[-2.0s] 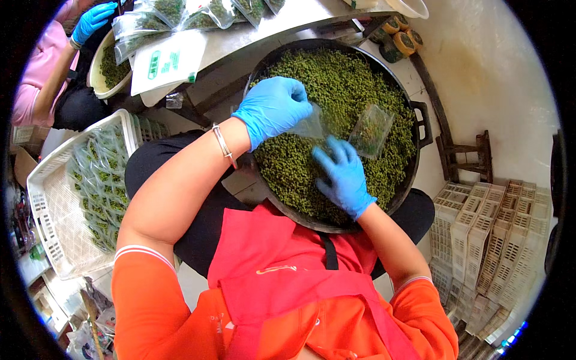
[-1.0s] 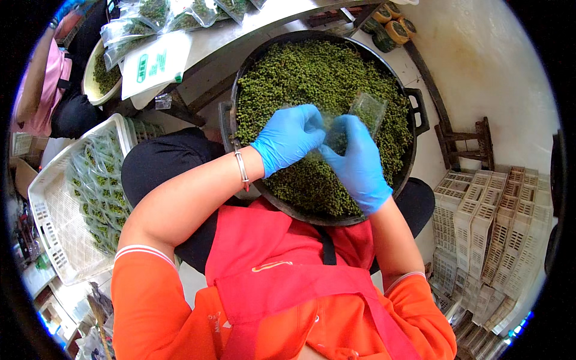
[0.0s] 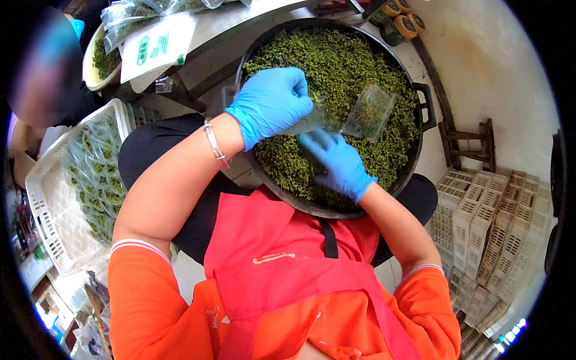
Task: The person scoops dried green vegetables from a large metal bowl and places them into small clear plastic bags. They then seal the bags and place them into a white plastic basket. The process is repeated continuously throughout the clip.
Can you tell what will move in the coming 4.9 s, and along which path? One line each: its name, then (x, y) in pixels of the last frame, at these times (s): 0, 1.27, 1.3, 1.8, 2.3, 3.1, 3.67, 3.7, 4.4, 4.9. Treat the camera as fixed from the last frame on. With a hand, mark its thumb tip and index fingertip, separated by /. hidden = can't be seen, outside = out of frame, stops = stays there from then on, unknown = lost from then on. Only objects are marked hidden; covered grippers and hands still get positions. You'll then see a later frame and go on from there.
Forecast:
small clear plastic bag: (311, 117) (336, 130) (336, 132) (331, 117) (337, 114) (330, 90) (331, 86) (331, 86) (332, 81) (332, 81)
small clear plastic bag: hidden hidden hidden hidden hidden hidden (272, 46) (280, 43) (302, 123) (313, 136)
left hand: (306, 102)/(296, 96) (334, 130)/(334, 117) (335, 134)/(336, 117) (319, 135)/(331, 114) (319, 131)/(324, 109) (195, 31)/(185, 35) (310, 91)/(312, 83) (314, 95)/(317, 89) (302, 107)/(296, 104) (317, 123)/(311, 118)
right hand: (319, 175)/(302, 135) (337, 129)/(337, 118) (337, 129)/(335, 121) (359, 142)/(354, 108) (341, 131)/(335, 114) (345, 87)/(341, 64) (314, 80)/(315, 62) (316, 80)/(316, 65) (298, 166)/(288, 137) (333, 148)/(331, 119)

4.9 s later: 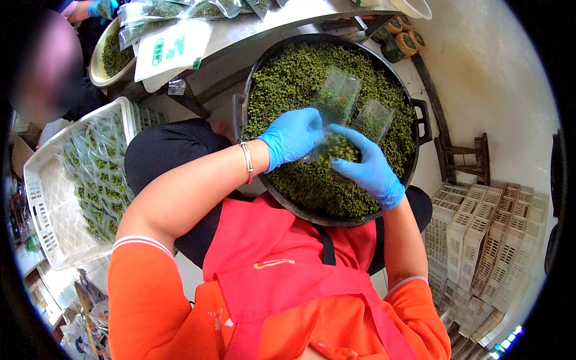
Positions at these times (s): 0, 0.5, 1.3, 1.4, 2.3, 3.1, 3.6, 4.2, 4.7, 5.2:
small clear plastic bag: (317, 147) (333, 144) (320, 140) (323, 142) (343, 147) (338, 132) (336, 132) (341, 142) (310, 94) (306, 85)
left hand: (321, 135)/(316, 130) (331, 137)/(326, 130) (318, 129)/(314, 130) (319, 133)/(315, 133) (341, 151)/(341, 142) (320, 147)/(331, 125) (328, 148)/(341, 121) (327, 168)/(340, 134) (213, 34)/(188, 30) (283, 45)/(268, 41)
right hand: (336, 159)/(335, 131) (341, 149)/(349, 133) (315, 186)/(314, 168) (331, 183)/(329, 166) (337, 151)/(342, 144) (372, 147)/(374, 135) (335, 153)/(334, 138) (333, 159)/(331, 143) (319, 101)/(314, 82) (318, 103)/(324, 78)

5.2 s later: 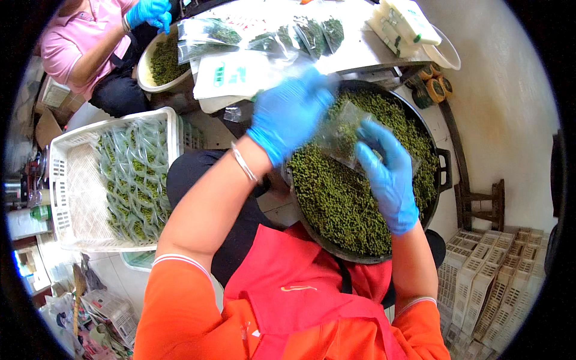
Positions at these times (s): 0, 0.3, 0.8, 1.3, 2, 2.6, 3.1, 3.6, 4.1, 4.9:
small clear plastic bag: (301, 72) (359, 127) (343, 178) (338, 197) (363, 195) (351, 188) (355, 197) (367, 192) (364, 197) (373, 183)
left hand: (332, 94)/(318, 87) (355, 141)/(362, 135) (342, 168)/(338, 162) (343, 183)/(339, 181) (365, 191)/(364, 182) (347, 175)/(341, 171) (353, 189)/(348, 186) (363, 185)/(360, 183) (348, 212)/(364, 191) (366, 198)/(378, 172)
right hand: (357, 150)/(363, 127) (339, 190)/(344, 165) (337, 213)/(333, 185) (369, 209)/(368, 196) (365, 198)/(372, 181) (336, 218)/(340, 194) (365, 211)/(367, 184) (363, 193)/(361, 182) (380, 202)/(375, 184) (365, 212)/(365, 186)

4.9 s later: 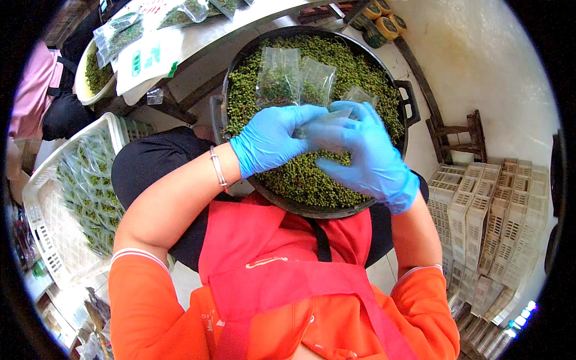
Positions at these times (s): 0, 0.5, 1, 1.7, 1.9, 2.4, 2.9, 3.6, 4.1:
small clear plastic bag: (361, 97) (361, 97) (361, 97) (357, 108) (356, 110) (353, 115) (353, 63) outside outside
small clear plastic bag: (317, 82) (317, 82) (317, 82) (317, 82) (303, 58) (263, 2) (132, 19) (128, 32) (128, 32)
small clear plastic bag: (278, 77) (278, 77) (278, 77) (278, 77) (272, 53) outside (132, 19) (128, 32) (128, 32)
small clear plastic bag: (324, 129) (313, 113) (317, 119) (309, 109) (309, 93) (270, 8) (136, 19) (128, 32) (128, 32)
left hand: (319, 147)/(327, 116) (298, 132)/(297, 114) (309, 138)/(307, 108) (294, 105)/(299, 30) (307, 104)/(316, 57) outside (126, 10)/(109, 25) (189, 45)/(182, 52) (252, 62)/(252, 46)
right hand: (320, 163)/(313, 134) (370, 139)/(373, 119) (325, 140)/(309, 123) (321, 115)/(316, 111) (319, 96)/(314, 78) (362, 120)/(373, 118) (373, 71)/(379, 76) outside (276, 71)/(273, 64)

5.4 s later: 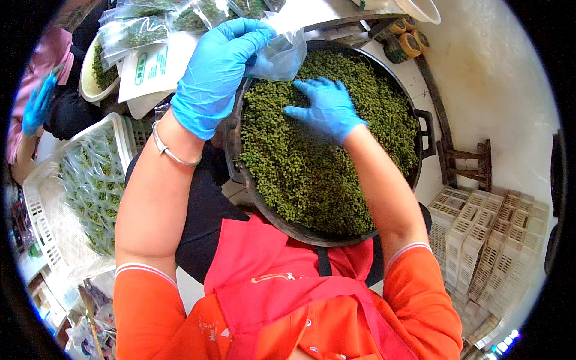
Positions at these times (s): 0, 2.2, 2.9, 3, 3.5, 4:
small clear plastic bag: (279, 54) (317, 123) (337, 137) (339, 138) (344, 141) (345, 151)
left hand: (265, 37)/(275, 33) (317, 107)/(313, 110) (321, 143)/(317, 141) (324, 149)/(321, 147) (345, 155)/(346, 139) (328, 168)/(340, 148)
right hand: (288, 109)/(299, 82) (324, 160)/(336, 131) (334, 157)/(346, 141) (330, 153)/(351, 133) (342, 148)/(347, 136) (353, 152)/(355, 117)

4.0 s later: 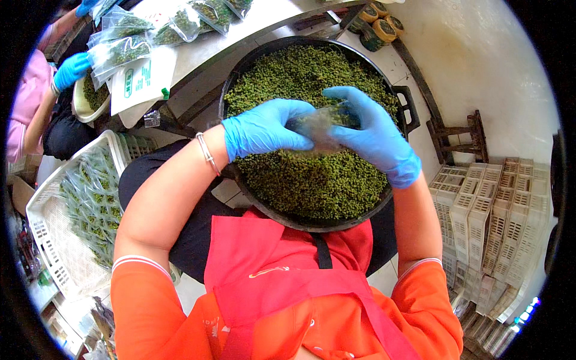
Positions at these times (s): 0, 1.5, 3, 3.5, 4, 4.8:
small clear plastic bag: (320, 129) (306, 108) (271, 53) stops
small clear plastic bag: hidden hidden (250, 52) (249, 68) (290, 118) (318, 131)
left hand: (309, 150)/(319, 130) (298, 125)/(296, 94) (231, 56)/(238, 44) (244, 53)/(247, 53) (288, 107)/(285, 109) (310, 123)/(307, 117)
right hand: (329, 130)/(327, 98) (320, 121)/(305, 112) (246, 112)/(248, 83) (271, 139)/(265, 119) (313, 123)/(308, 103) (310, 122)/(313, 117)

